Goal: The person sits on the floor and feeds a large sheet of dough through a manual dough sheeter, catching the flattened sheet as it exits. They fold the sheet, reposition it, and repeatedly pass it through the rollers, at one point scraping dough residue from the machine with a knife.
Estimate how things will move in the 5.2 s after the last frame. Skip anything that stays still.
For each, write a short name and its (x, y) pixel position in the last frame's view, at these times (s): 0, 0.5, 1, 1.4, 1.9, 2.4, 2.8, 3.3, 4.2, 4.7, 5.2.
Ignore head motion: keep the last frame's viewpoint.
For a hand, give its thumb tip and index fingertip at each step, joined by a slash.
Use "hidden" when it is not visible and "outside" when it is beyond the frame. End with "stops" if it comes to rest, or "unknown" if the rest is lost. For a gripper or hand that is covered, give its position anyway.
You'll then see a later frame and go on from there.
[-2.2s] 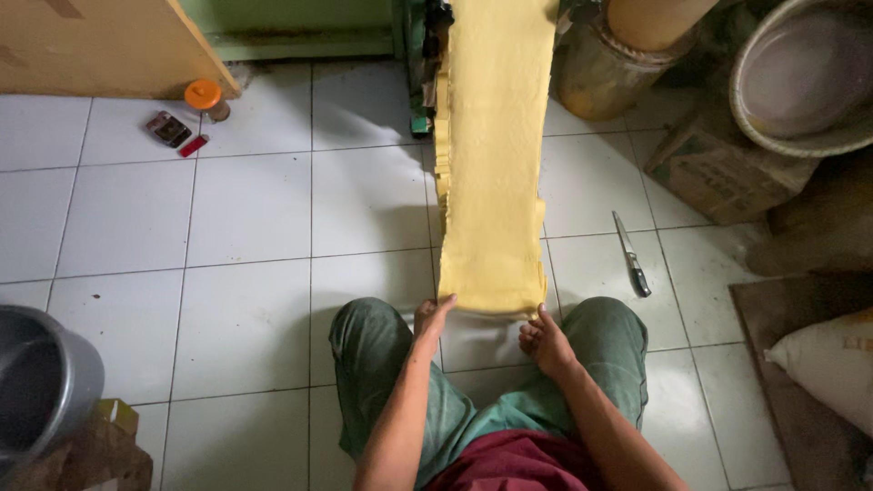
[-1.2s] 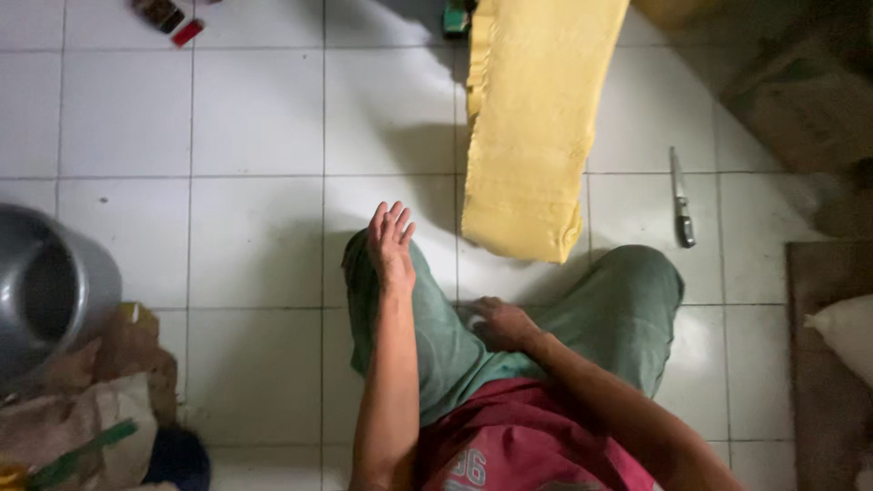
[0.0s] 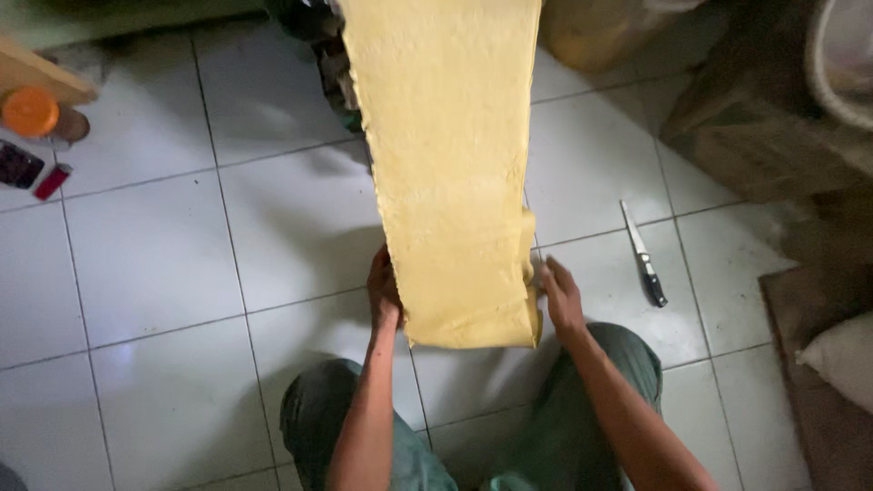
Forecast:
long yellow dough sheet: (454, 175) (452, 185) (459, 175) (457, 158) (428, 124) (420, 97) (432, 149) (438, 196) (439, 230) (439, 230) (445, 173)
left hand: (388, 248)/(394, 227) (427, 250)/(417, 224) (409, 298)/(415, 282) (398, 297)/(408, 295) unknown
right hand: (543, 265)/(549, 254) (497, 232)/(500, 215) (497, 275)/(494, 254) (533, 271)/(514, 277) (533, 315)/(506, 328) (526, 288)/(506, 304) (541, 265)/(536, 258) (467, 199)/(458, 204) (431, 335)/(479, 312) (426, 351)/(414, 334) (468, 379)/(452, 363)

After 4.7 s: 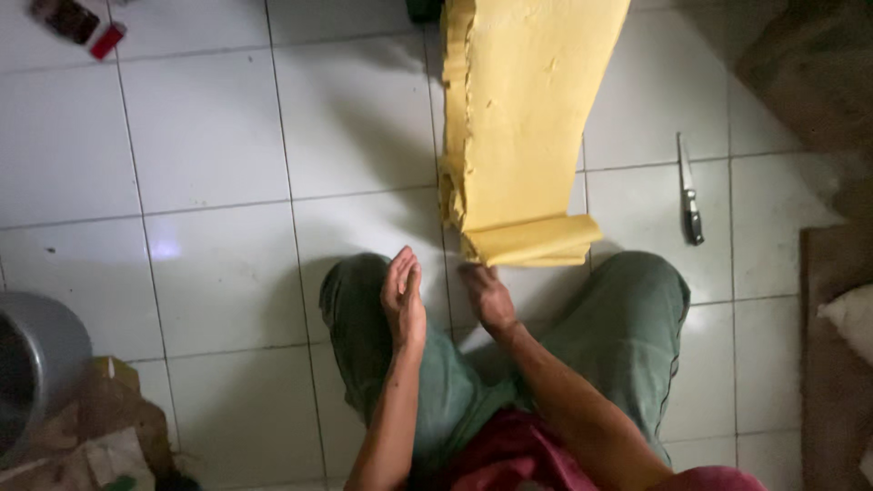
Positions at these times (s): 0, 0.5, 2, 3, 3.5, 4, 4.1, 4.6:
long yellow dough sheet: (524, 130) (535, 77) (536, 41) (529, 98) (544, 68) (558, 71) (557, 67) (558, 62)
left hand: (414, 267)/(407, 250) (535, 260)/(545, 224) (510, 286)/(510, 243) (462, 154)/(452, 175) (501, 215)/(470, 193) (463, 188)/(448, 169) (459, 183)/(451, 178) (521, 238)/(472, 200)
right hand: (465, 283)/(455, 265) (504, 316)/(488, 299) outside (571, 158)/(541, 167) (611, 188)/(586, 193) (590, 195)/(600, 171) (583, 205)/(590, 189) (562, 259)/(577, 213)

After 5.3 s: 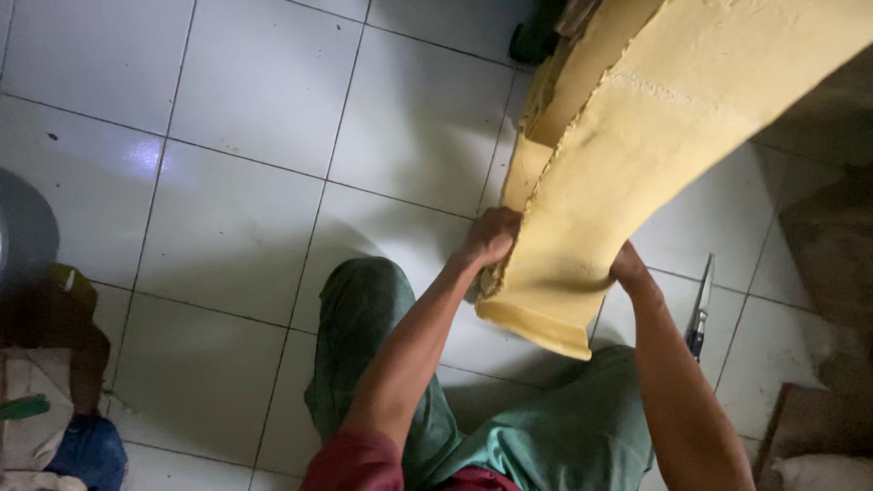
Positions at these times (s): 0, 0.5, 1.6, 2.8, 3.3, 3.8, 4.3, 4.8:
long yellow dough sheet: (621, 164) (636, 183) (659, 138) (619, 148) (617, 155) (597, 108) (629, 76) (618, 58)
left hand: (529, 220)/(523, 226) (505, 298)/(511, 295) (574, 100)/(560, 70) (491, 219)/(475, 204) (495, 284)/(492, 288) (501, 314)/(498, 297) (510, 284)/(514, 249) (540, 290)/(549, 255)
right hand: (585, 234)/(581, 216) (568, 321)/(562, 308) (646, 140)/(626, 138) (619, 251)/(594, 244) (574, 325)/(589, 317) (572, 316)/(580, 305) (604, 287)/(611, 272) (557, 319)/(575, 294)

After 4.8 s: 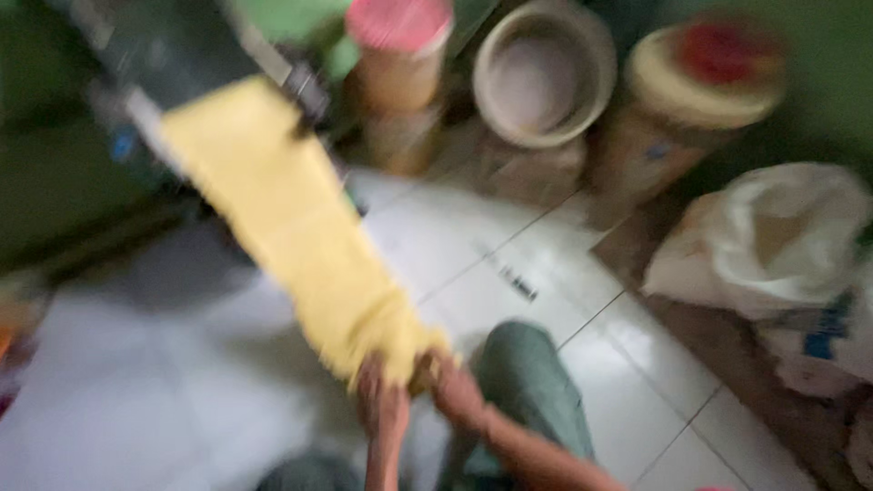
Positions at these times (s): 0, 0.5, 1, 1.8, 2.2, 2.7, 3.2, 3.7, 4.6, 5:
long yellow dough sheet: (297, 232) (355, 301) (350, 282) (342, 258) (352, 264) (347, 264) (336, 268) (334, 272) (358, 293) (352, 266)
left hand: (399, 372)/(380, 348) (356, 433)/(347, 423) (375, 409)/(351, 396) (379, 392)/(348, 388) (376, 394)/(353, 392) (309, 292)/(291, 283) (303, 282)/(304, 271) (290, 260)/(290, 251) (378, 397)/(351, 402) (385, 406)/(377, 405)
right hand: (427, 374)/(419, 349) (435, 433)/(432, 418) (419, 355)/(428, 316) (396, 345)/(405, 327) (405, 341)/(421, 335) (376, 304)/(377, 295) (317, 271)/(316, 264) (302, 239)/(301, 239) (426, 342)/(438, 323) (431, 362)/(429, 350)

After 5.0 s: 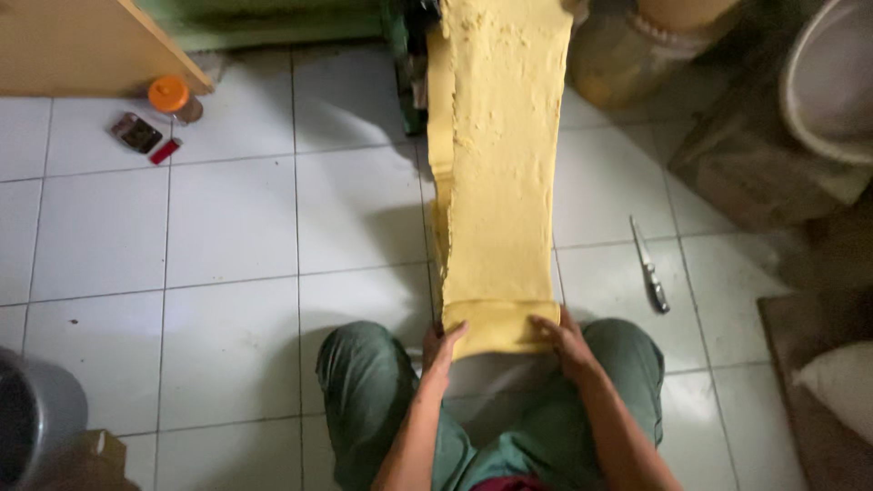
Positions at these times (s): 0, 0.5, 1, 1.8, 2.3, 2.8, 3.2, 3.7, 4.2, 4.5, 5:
long yellow dough sheet: (501, 177) (497, 146) (498, 171) (501, 156) (500, 197) (488, 209) (481, 208) (482, 180) (495, 171) (473, 161) (488, 132)
left hand: (467, 325)/(457, 318) (469, 319)/(466, 308) (473, 311)/(461, 299) (427, 298)/(445, 303) (427, 299)/(460, 298) (440, 307)/(485, 295) (439, 316)/(479, 302) (431, 301)/(467, 284) (443, 301)/(473, 282) (423, 303)/(448, 279) (453, 280)/(472, 267)
right hand: (533, 316)/(534, 302) (527, 298)/(522, 291) (496, 295)/(495, 254) (495, 306)/(490, 299) (515, 413)/(512, 402) (520, 439)/(519, 427) (506, 420)/(502, 408) (485, 291)/(494, 260) (499, 327)/(498, 325) (492, 350)/(496, 324) (486, 291)/(481, 270)

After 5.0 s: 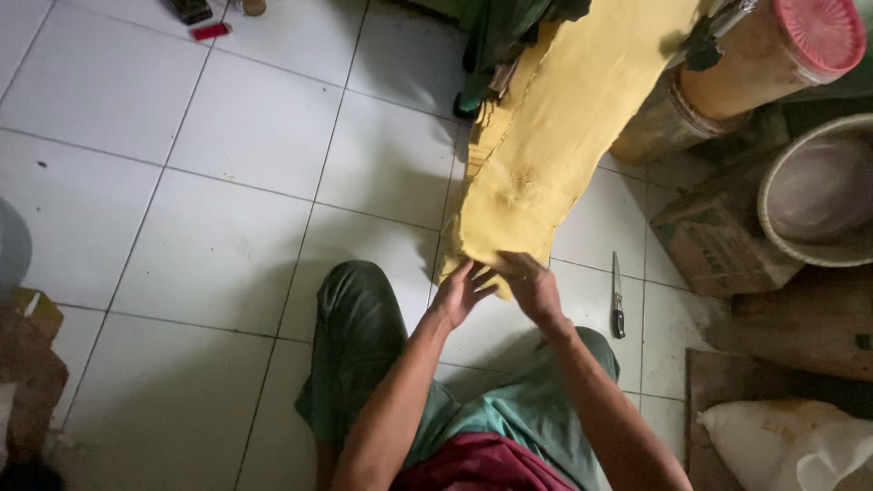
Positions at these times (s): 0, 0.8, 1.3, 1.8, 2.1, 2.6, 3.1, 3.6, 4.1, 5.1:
long yellow dough sheet: (552, 136) (561, 145) (533, 168) (542, 160) (540, 153) (540, 153) (541, 151) (544, 148) (549, 146) (555, 132)
left hand: (472, 255)/(487, 250) (491, 273)/(490, 262) (473, 306)/(473, 294) (471, 319)/(467, 307) (464, 316)/(456, 307) (466, 319)/(458, 315) (467, 317)/(462, 311) (472, 314)/(468, 309) (484, 307)/(481, 305) (503, 260)/(497, 258)
right hand: (501, 272)/(504, 252) (551, 268)/(549, 253) (527, 320)/(493, 320) (505, 317)/(505, 310) (496, 318)/(498, 311) (498, 322)/(501, 313) (500, 320)/(501, 311) (506, 317)/(505, 308) (517, 307)/(519, 297) (536, 258)/(537, 248)

